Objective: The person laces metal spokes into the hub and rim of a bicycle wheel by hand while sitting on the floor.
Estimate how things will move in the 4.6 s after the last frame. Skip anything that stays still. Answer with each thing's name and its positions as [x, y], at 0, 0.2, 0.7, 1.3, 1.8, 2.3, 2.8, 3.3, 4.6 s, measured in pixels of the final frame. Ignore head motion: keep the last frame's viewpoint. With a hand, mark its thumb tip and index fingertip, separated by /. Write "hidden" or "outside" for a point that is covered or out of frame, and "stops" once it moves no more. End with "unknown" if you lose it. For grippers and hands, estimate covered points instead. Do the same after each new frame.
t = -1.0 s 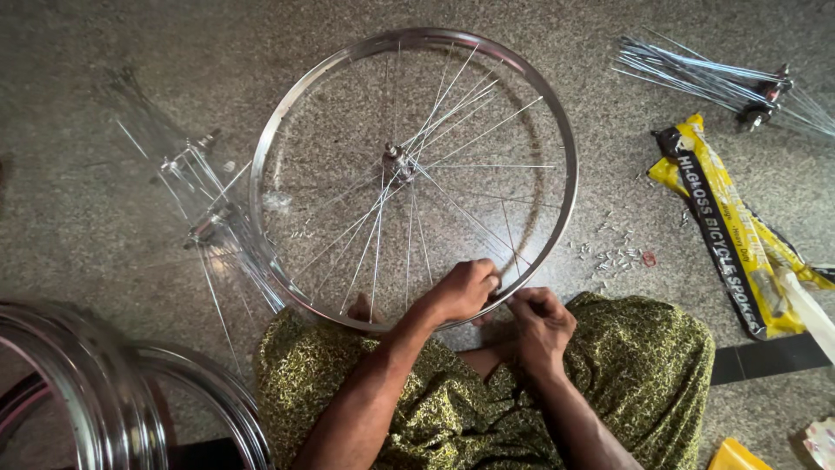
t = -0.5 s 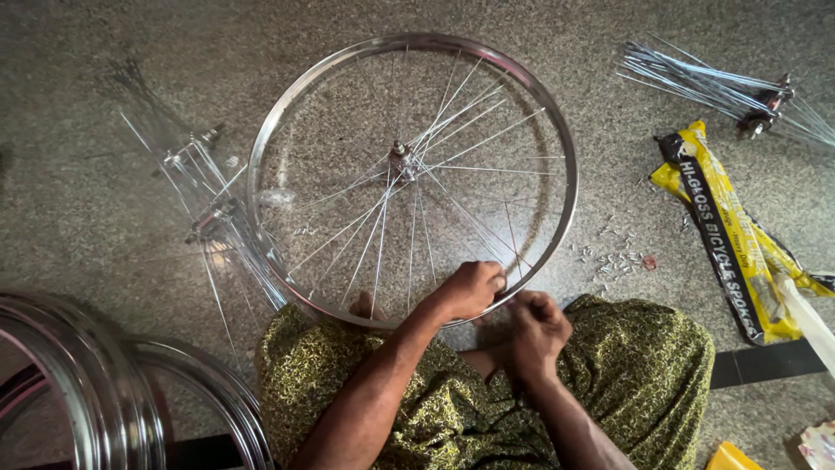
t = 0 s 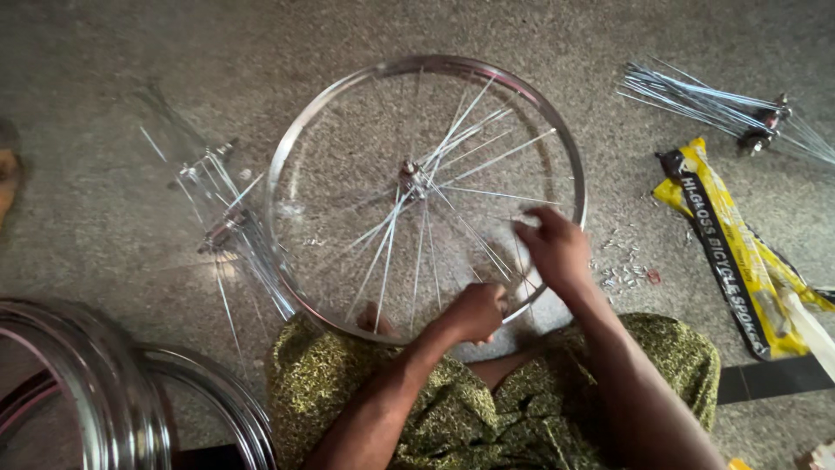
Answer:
chrome bicycle wheel with hub and spokes: [425, 198] [426, 203] [436, 206] [500, 220] [494, 224] [492, 224] [488, 218] [493, 207] [513, 240]
left hand: [501, 311]/[507, 297] [506, 313]/[509, 305] [503, 318]/[500, 318] [540, 361]/[538, 361] [399, 150]/[405, 143] [382, 105]/[381, 104] [399, 81]/[397, 72] [411, 131]/[403, 125] [498, 384]/[477, 391]
right hand: [515, 228]/[525, 213] [447, 206]/[462, 179] [477, 201]/[490, 202] [496, 256]/[509, 265] [495, 275]/[484, 256] [490, 289]/[483, 274] [486, 297]/[480, 286] [498, 278]/[491, 267] [518, 312]/[511, 297]

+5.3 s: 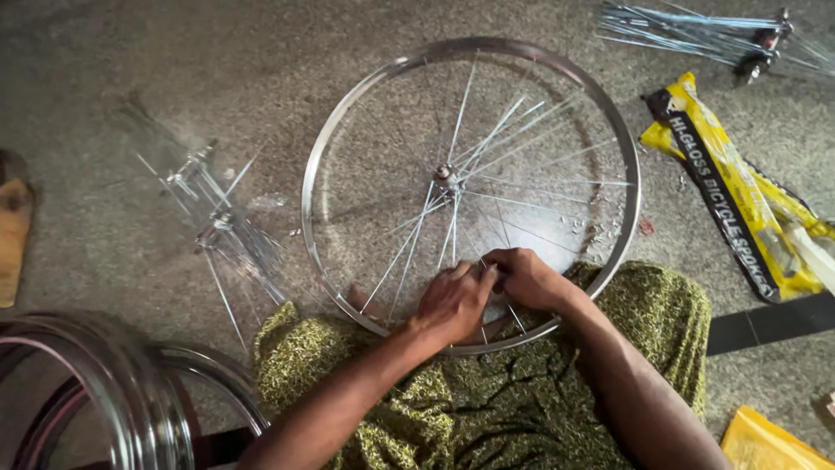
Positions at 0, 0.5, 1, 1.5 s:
chrome bicycle wheel with hub and spokes: [470, 195] [462, 179] [451, 178] [434, 179]
left hand: [477, 290]/[487, 266] [504, 292]/[502, 295] [495, 302]/[503, 302] [498, 305]/[498, 315]
right hand: [497, 272]/[478, 260] [550, 241]/[540, 234] [595, 241]/[580, 242] [519, 334]/[514, 329]

